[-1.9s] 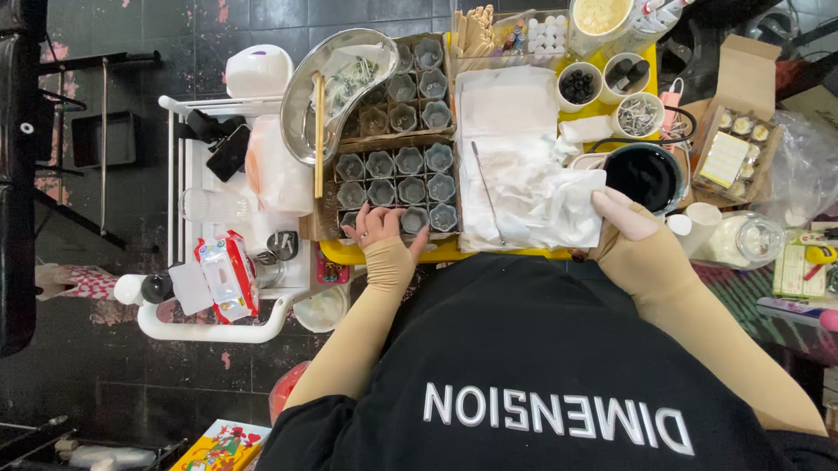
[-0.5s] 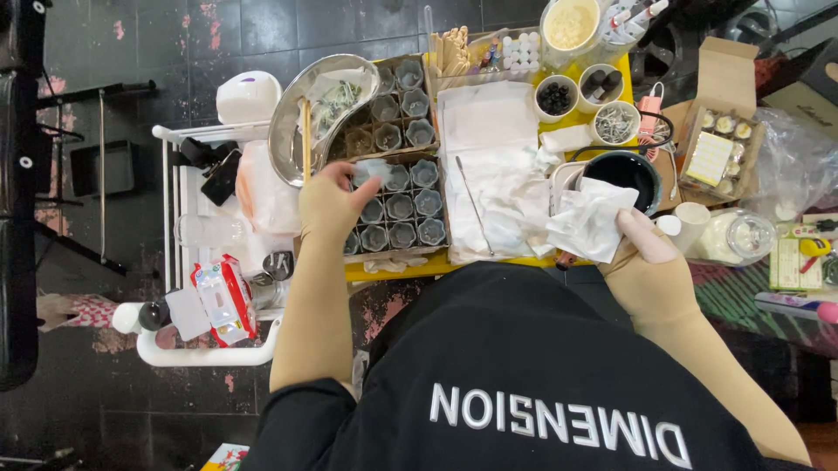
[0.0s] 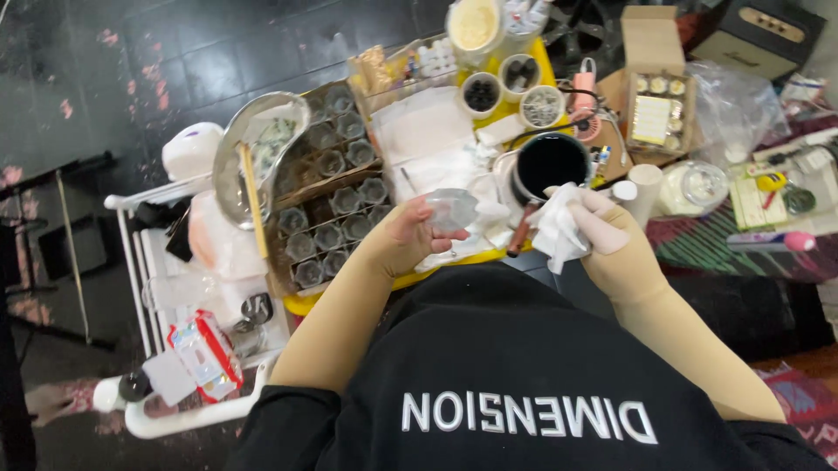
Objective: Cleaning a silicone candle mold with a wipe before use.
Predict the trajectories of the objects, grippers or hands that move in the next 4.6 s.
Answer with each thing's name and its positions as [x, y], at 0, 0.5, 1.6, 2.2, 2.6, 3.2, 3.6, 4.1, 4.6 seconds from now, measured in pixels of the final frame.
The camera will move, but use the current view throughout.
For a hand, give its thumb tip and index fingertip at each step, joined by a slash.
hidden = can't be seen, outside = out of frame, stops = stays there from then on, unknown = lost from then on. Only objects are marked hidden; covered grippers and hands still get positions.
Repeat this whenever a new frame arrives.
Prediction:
white wipe: [559, 228] [597, 173] [588, 185] [532, 188] [525, 216] [546, 207] [626, 204] [648, 208] [648, 208]
translucent flower-shaped candle mold: [452, 209] [564, 188] [542, 197] [534, 206] [532, 213] [529, 222] [632, 227] [648, 234] [646, 231]
left hand: [427, 208]/[456, 197] [554, 195]/[555, 174] [518, 182]/[550, 192] [523, 223]/[528, 188] [519, 246]/[502, 160] [526, 259]/[501, 156] [531, 237]/[533, 169] [522, 237]/[537, 188] [515, 233]/[521, 187]
right hand: [573, 207]/[546, 194] [613, 179]/[593, 160] [603, 193]/[608, 177] [555, 196]/[547, 181] [560, 220]/[541, 201] [557, 222]/[526, 196] [670, 216]/[627, 194] [689, 234]/[651, 212] [687, 230]/[653, 206]

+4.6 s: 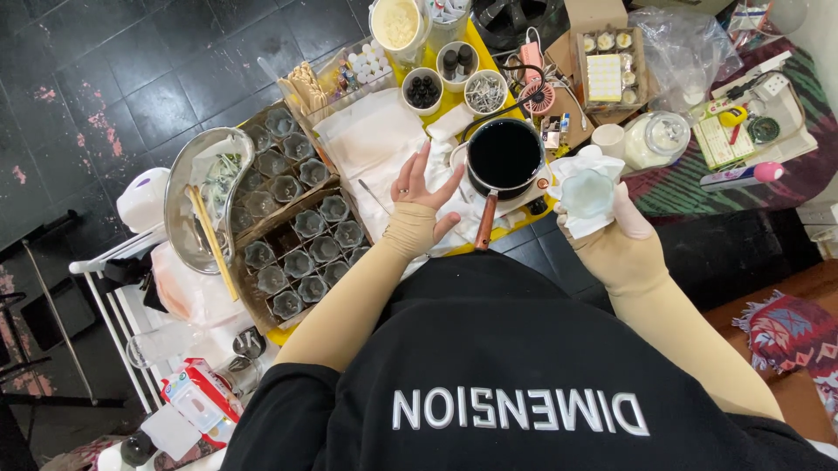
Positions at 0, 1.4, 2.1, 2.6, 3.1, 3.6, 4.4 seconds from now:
white wipe: [584, 170] [462, 196] [451, 186] [435, 205] [452, 253] [529, 201] [510, 216]
translucent flower-shaped candle mold: [587, 194] [453, 215] [447, 213] [445, 222] [445, 219] [446, 214] [477, 232]
left hand: [466, 218]/[463, 171] [459, 243]/[429, 176] [439, 227]/[440, 192] [441, 234]/[434, 201] [447, 252]/[457, 213] [444, 244]/[443, 185] [477, 267]/[478, 206]
right hand: [624, 185]/[589, 168] [464, 213]/[450, 188] [464, 194]/[443, 172] [459, 217]/[434, 190] [471, 253]/[454, 248] [539, 190]/[511, 187] [505, 239]/[477, 212]

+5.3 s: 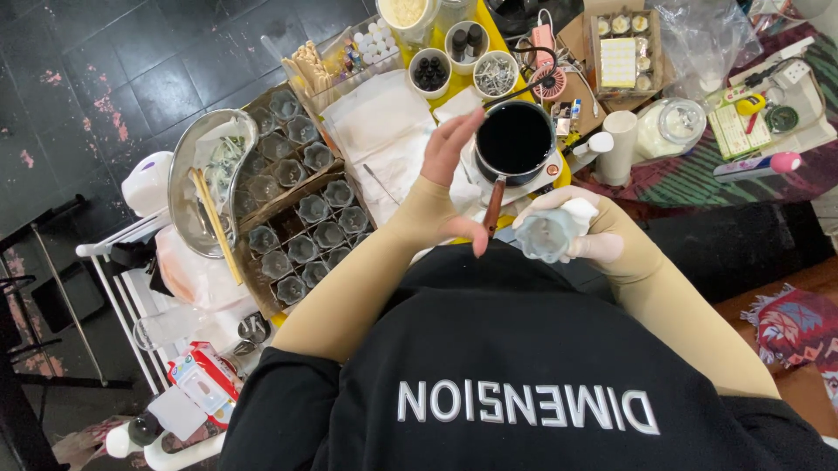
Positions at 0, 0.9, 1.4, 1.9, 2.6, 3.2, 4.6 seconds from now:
white wipe: [575, 216] [591, 210] [589, 209] [588, 211] [530, 188] [551, 233] [599, 158]
translucent flower-shaped candle mold: [545, 234] [563, 226] [560, 228] [560, 232] [511, 223] [494, 199] [494, 164]
left hand: [485, 262]/[473, 119] [491, 178]/[444, 92] [485, 188]/[456, 74] [480, 184]/[450, 82] [513, 245]/[517, 190] [485, 223]/[498, 168] [493, 191]/[496, 139]
right hand: [567, 251]/[535, 208] [586, 241]/[557, 201] [587, 241]/[554, 204] [590, 242]/[549, 208] [519, 202]/[486, 178] [546, 243]/[517, 197] [586, 178]/[547, 154]

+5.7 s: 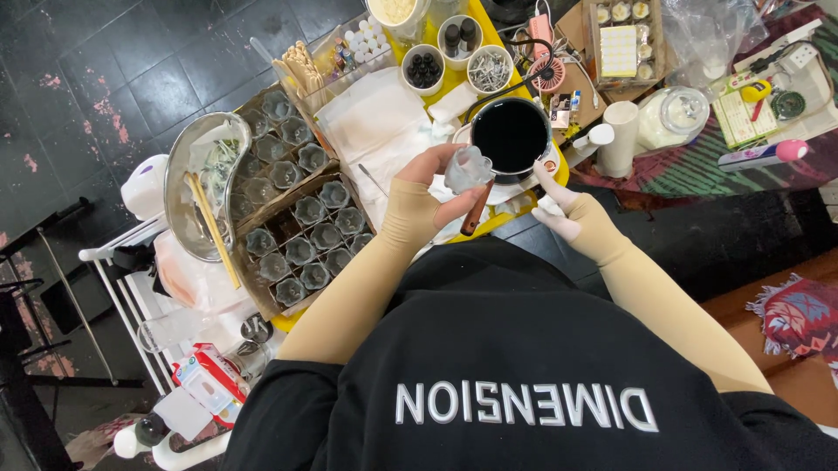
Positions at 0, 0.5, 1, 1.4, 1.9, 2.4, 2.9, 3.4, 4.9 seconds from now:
white wipe: [549, 207] [533, 187] [552, 203] [538, 203] [558, 175] [547, 181] [514, 185] [530, 182] [538, 206]
translucent flower-shaped candle mold: [469, 170] [468, 174] [473, 178] [483, 160] [499, 144] [496, 139] [505, 132] [497, 134] [486, 157]
left hand: [474, 195]/[464, 152] [475, 199]/[465, 158] [476, 202]/[467, 155] [493, 185]/[473, 139] [489, 170]/[492, 127] [486, 144]/[498, 126] [493, 149]/[508, 123] [489, 160]/[494, 120] [502, 177]/[485, 157]
right hand: [536, 214]/[535, 166] [539, 191]/[541, 136] [554, 209]/[548, 160] [525, 216]/[524, 148] [552, 188]/[507, 160] [534, 188]/[519, 143] [520, 188]/[504, 144] [541, 185]/[529, 136] [542, 211]/[546, 160]

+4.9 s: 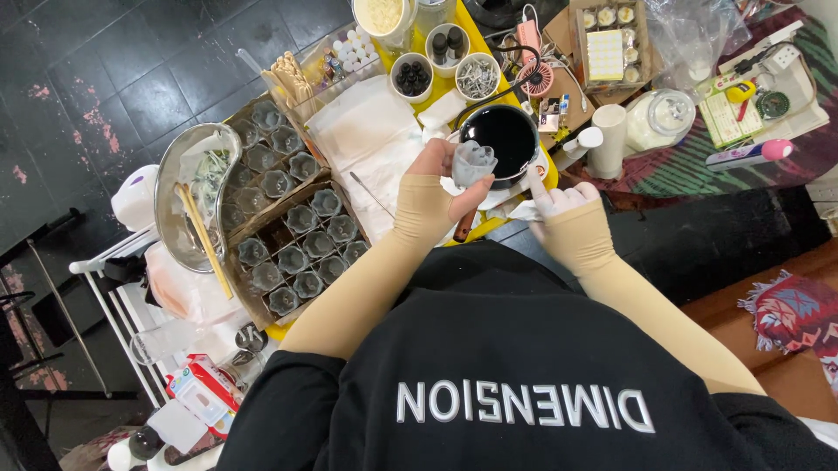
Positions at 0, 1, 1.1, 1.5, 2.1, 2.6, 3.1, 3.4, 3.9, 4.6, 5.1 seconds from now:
white wipe: [526, 211] [558, 194] [561, 195] [508, 231] [473, 211] [449, 237] [445, 230] [436, 235] [453, 223] [493, 206] [518, 199]
translucent flower-shaped candle mold: [473, 164] [478, 181] [476, 184] [449, 194] [324, 222] [258, 230] [268, 234] stops
translucent flower-shaped candle mold: [292, 259] [292, 259] [292, 259] [292, 259] [292, 259] [292, 259] [292, 259] [292, 259] [326, 233] [392, 182] [469, 152]
left hand: [488, 183]/[471, 164] [487, 205]/[472, 165] [485, 206]/[473, 167] [454, 204]/[429, 185] [344, 233]/[305, 216] [275, 236]/[235, 231] [285, 266]/[250, 263] [294, 262]/[256, 263] [295, 257]/[255, 260] [369, 181]/[392, 172] [470, 172]/[455, 138]
right hand: [530, 215]/[533, 164] [546, 199]/[563, 151] [543, 203]/[545, 151] [499, 250]/[473, 181] [480, 221]/[438, 204] [447, 246]/[432, 249] [445, 231]/[421, 230] [434, 237]/[422, 250] [452, 222]/[427, 220] [494, 225]/[472, 187] [515, 194]/[483, 151]

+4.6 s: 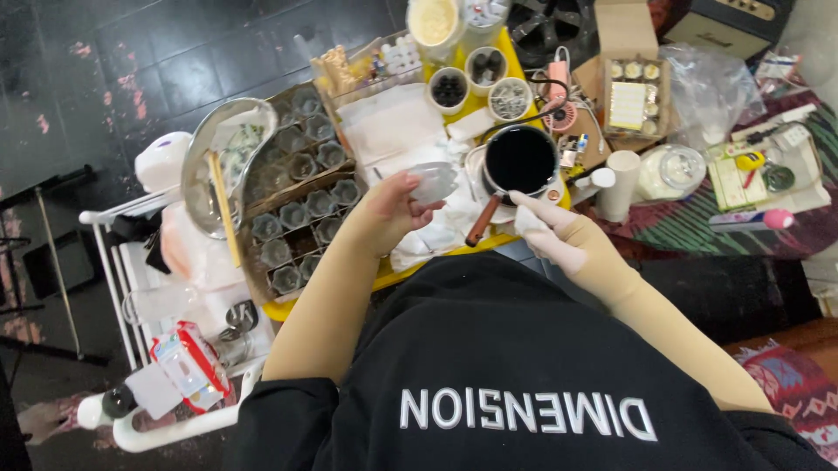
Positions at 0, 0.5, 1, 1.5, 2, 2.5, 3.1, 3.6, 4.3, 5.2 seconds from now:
white wipe: [529, 220] [553, 218] [567, 188] [534, 202] [537, 207] [548, 206] [558, 217] [581, 209] [565, 198] [573, 212]
translucent flower-shaped candle mold: [431, 182] [507, 167] [505, 164] [502, 172] [493, 166] [476, 170] [471, 177] [462, 182] [462, 185] [472, 190]
left hand: [412, 176]/[432, 172] [510, 184]/[500, 150] [508, 177]/[498, 150] [496, 164]/[496, 165] [481, 153]/[490, 162] [463, 159]/[472, 164] [457, 166]/[467, 172] [447, 169]/[456, 174] [445, 172]/[457, 176] [453, 174]/[465, 179]
right hand: [529, 237]/[510, 199] [553, 211]/[525, 167] [567, 193]/[542, 150] [542, 214]/[537, 151] [543, 216]/[535, 158] [559, 223]/[555, 166] [561, 229]/[560, 185] [588, 205]/[552, 184] [575, 215]/[583, 160] [579, 224]/[587, 206]

